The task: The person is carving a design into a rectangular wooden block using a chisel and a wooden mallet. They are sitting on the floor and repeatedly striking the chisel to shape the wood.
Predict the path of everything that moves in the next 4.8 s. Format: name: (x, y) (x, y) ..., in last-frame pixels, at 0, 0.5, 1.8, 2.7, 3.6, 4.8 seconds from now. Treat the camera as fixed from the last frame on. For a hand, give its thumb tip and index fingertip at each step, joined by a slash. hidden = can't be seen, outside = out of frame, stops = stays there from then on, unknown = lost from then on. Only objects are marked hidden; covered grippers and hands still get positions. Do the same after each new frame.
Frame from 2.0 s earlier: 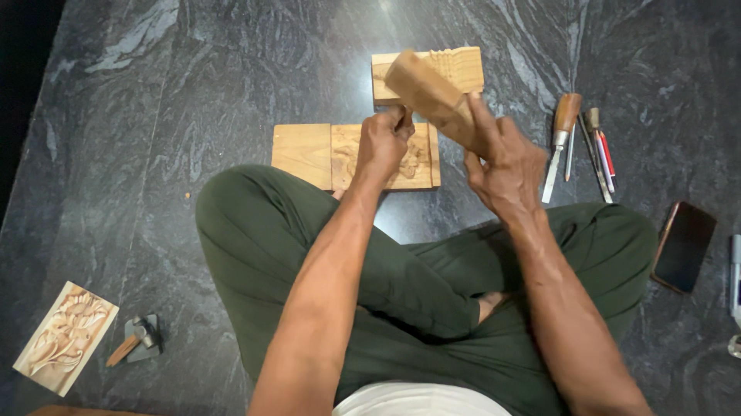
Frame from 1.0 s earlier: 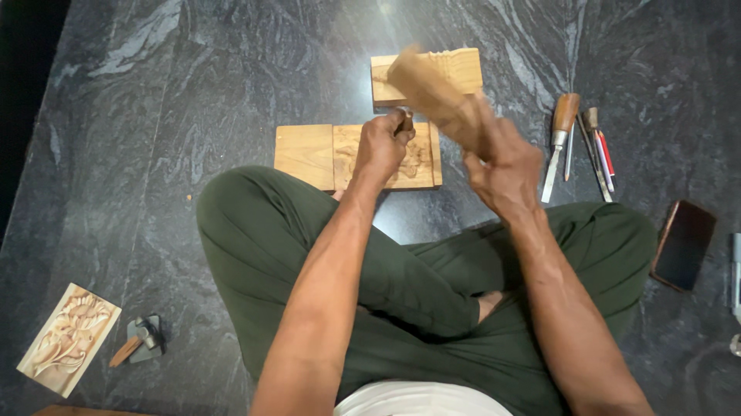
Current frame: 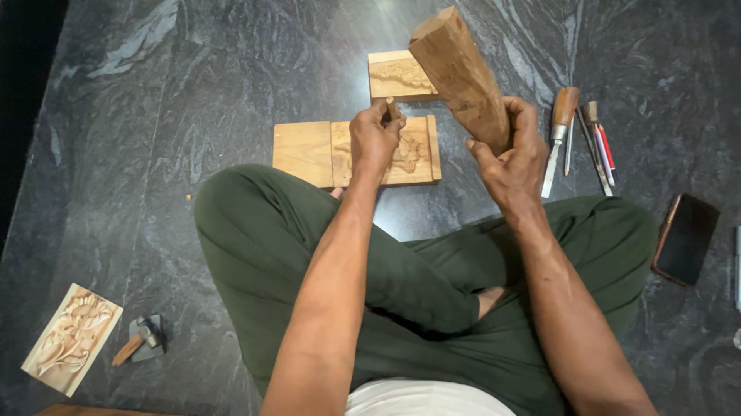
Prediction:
wooden mallet: (462, 81) (443, 91) (484, 145) stops
thin wooden-handled chisel: (391, 113) (402, 121) (361, 104) (512, 135) hidden (506, 156)
large plain wooden block: (93, 413) (93, 413) (93, 413) (93, 413) (143, 401) (163, 116)
left hand: (401, 117)/(397, 118) (401, 126)/(405, 124) (366, 95)/(365, 95) (230, 250)/(218, 235) (128, 384)/(65, 404) (202, 168)/(212, 60)
right hand: (474, 140)/(502, 102) (463, 149)/(485, 83) (475, 160)/(489, 153) (514, 138)/(526, 133) (495, 119)/(508, 103) (507, 144)/(519, 127)

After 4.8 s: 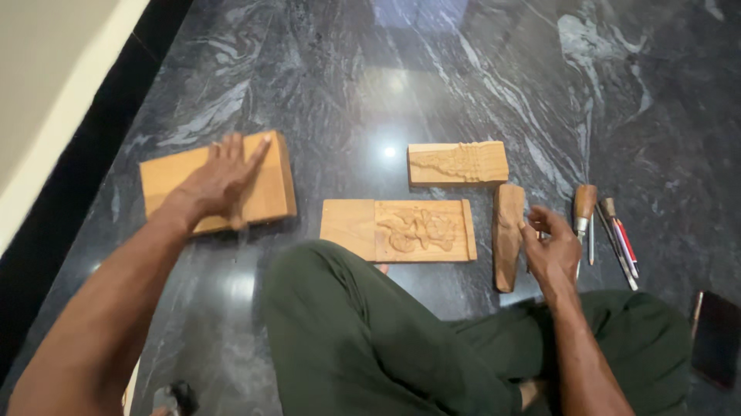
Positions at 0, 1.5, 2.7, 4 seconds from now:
wide wooden board with carved figure: (398, 231) (417, 227) (433, 228) (400, 219)
narrow carved wooden block: (457, 163) (457, 163) (287, 215) (273, 212)
large plain wooden block: (217, 183) (143, 209) stops
left hand: (237, 229)/(264, 136) (185, 241)/(210, 169) (313, 342)/(297, 309) (316, 219)/(298, 198)
right hand: (526, 226)/(536, 211) (449, 276)/(459, 199) (304, 244)/(307, 189) (417, 237)/(445, 201)

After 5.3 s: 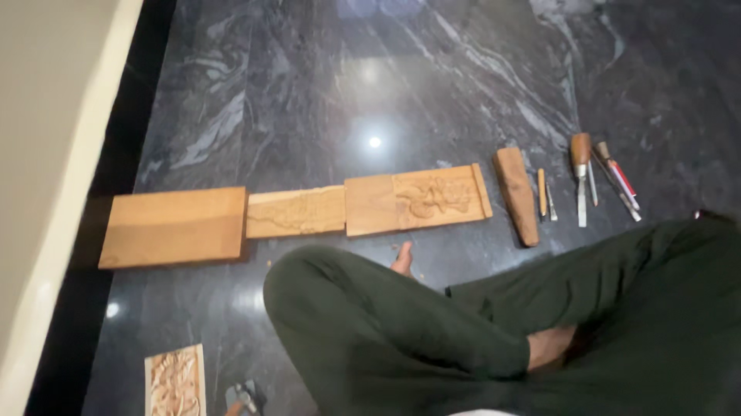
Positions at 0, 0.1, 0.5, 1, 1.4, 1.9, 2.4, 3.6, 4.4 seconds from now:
thin wooden-handled chisel: (542, 195) (542, 195) (542, 195) (542, 195) (542, 195) (542, 195) (542, 195) (542, 195) (492, 175)
left hand: (378, 283)/(375, 257) (374, 284)/(372, 258) (349, 320)/(350, 295) (251, 362)/(253, 335) (450, 260)/(439, 251) (411, 324)/(390, 326) (430, 341)/(421, 313) (419, 289)/(410, 293) (433, 217)/(435, 218)
right hand: (646, 316)/(650, 318) (639, 312)/(644, 313) (611, 300)/(619, 294) (578, 285)/(587, 272) (548, 282)/(560, 264) (503, 260)/(514, 234) (730, 243)/(729, 237) (549, 180)/(553, 179) (485, 181)/(493, 169)

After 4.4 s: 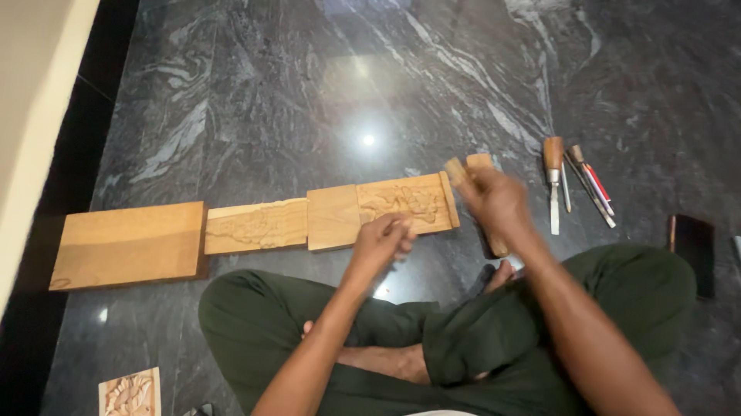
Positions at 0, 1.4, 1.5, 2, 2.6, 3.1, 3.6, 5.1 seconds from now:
wooden mallet: (487, 205) (487, 201) (491, 192) (517, 177) (502, 176) (493, 174) (491, 173) (428, 112)
thin wooden-handled chisel: (463, 181) (366, 168) (365, 165) (371, 172) (383, 165) (388, 163) (384, 161) (400, 164)
left hand: (407, 224)/(411, 224) (364, 163)/(369, 155) (363, 162)/(364, 153) (381, 180)/(379, 172) (393, 180)/(393, 179) (395, 181)/(393, 183) (392, 177)/(395, 172) (401, 183)/(407, 181)
right hand: (460, 185)/(469, 173) (480, 221)/(501, 211) (485, 207)/(495, 203) (507, 194)/(506, 202) (491, 200)/(492, 203) (483, 205)/(490, 209) (479, 207)/(486, 209) (469, 136)/(449, 97)

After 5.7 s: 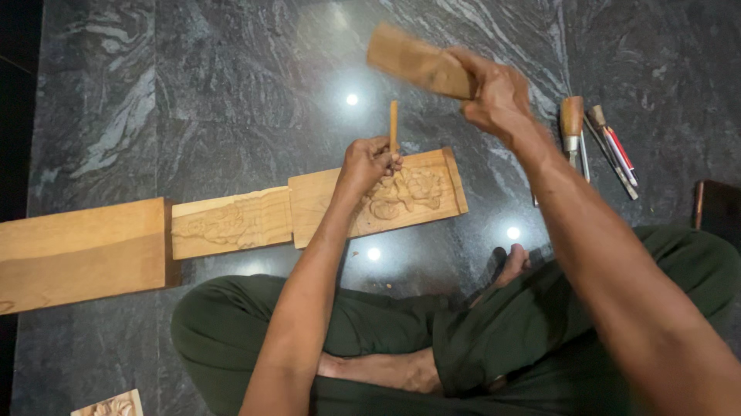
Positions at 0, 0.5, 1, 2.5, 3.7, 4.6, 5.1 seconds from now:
wooden mallet: (426, 65) (441, 53) (454, 61) (464, 83) (493, 143) (480, 164) (481, 165)
thin wooden-handled chisel: (394, 134) (397, 135) (399, 137) (395, 145) (322, 135) (335, 140) (339, 144)
left hand: (395, 153)/(400, 150) (395, 155)/(401, 154) (397, 156)/(404, 151) (399, 164)/(399, 152) (339, 142)/(336, 130) (352, 146)/(350, 140) (355, 150)/(355, 145)
right hand: (475, 101)/(447, 55) (482, 100)/(465, 50) (481, 108)/(475, 63) (483, 138)/(498, 79) (476, 183)/(484, 161) (476, 175)/(470, 180) (477, 178)/(472, 181)

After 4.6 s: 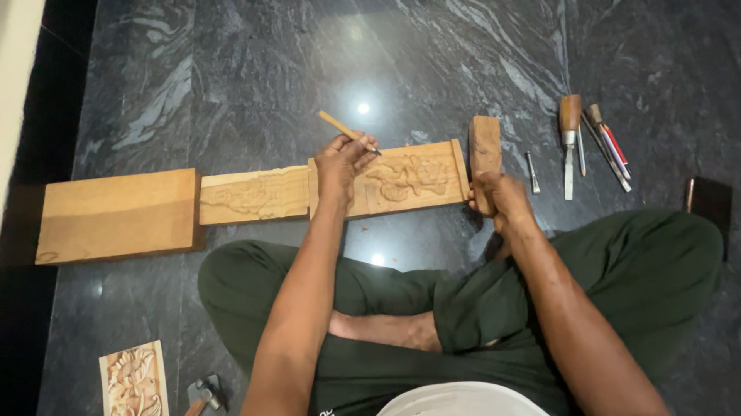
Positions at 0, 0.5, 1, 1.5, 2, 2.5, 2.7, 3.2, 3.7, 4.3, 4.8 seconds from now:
wooden mallet: (485, 162) (486, 163) (486, 163) (485, 162) (482, 160) (497, 115) (470, 90) (469, 95) (429, 130) (487, 106) (492, 98)
thin wooden-handled chisel: (350, 133) (353, 137) (371, 144) (382, 142) (386, 142) (399, 146) (400, 144) (396, 146) (402, 156) (352, 129) (382, 140)
left hand: (365, 138)/(363, 134) (368, 142)/(368, 138) (385, 154)/(382, 150) (393, 156)/(387, 158) (396, 156)/(389, 158) (403, 160)/(398, 148) (403, 158)/(398, 149) (399, 159)/(396, 146) (402, 163)/(402, 148) (367, 140)/(363, 137) (393, 152)/(385, 153)
right hand: (481, 172)/(475, 177) (482, 174)/(477, 178) (481, 174)/(478, 177) (473, 177)/(475, 179) (473, 175)/(473, 179) (477, 166)/(493, 153) (479, 153)/(509, 89) (463, 151)/(504, 88) (457, 177)/(452, 120) (477, 159)/(501, 115) (481, 153)/(508, 103)

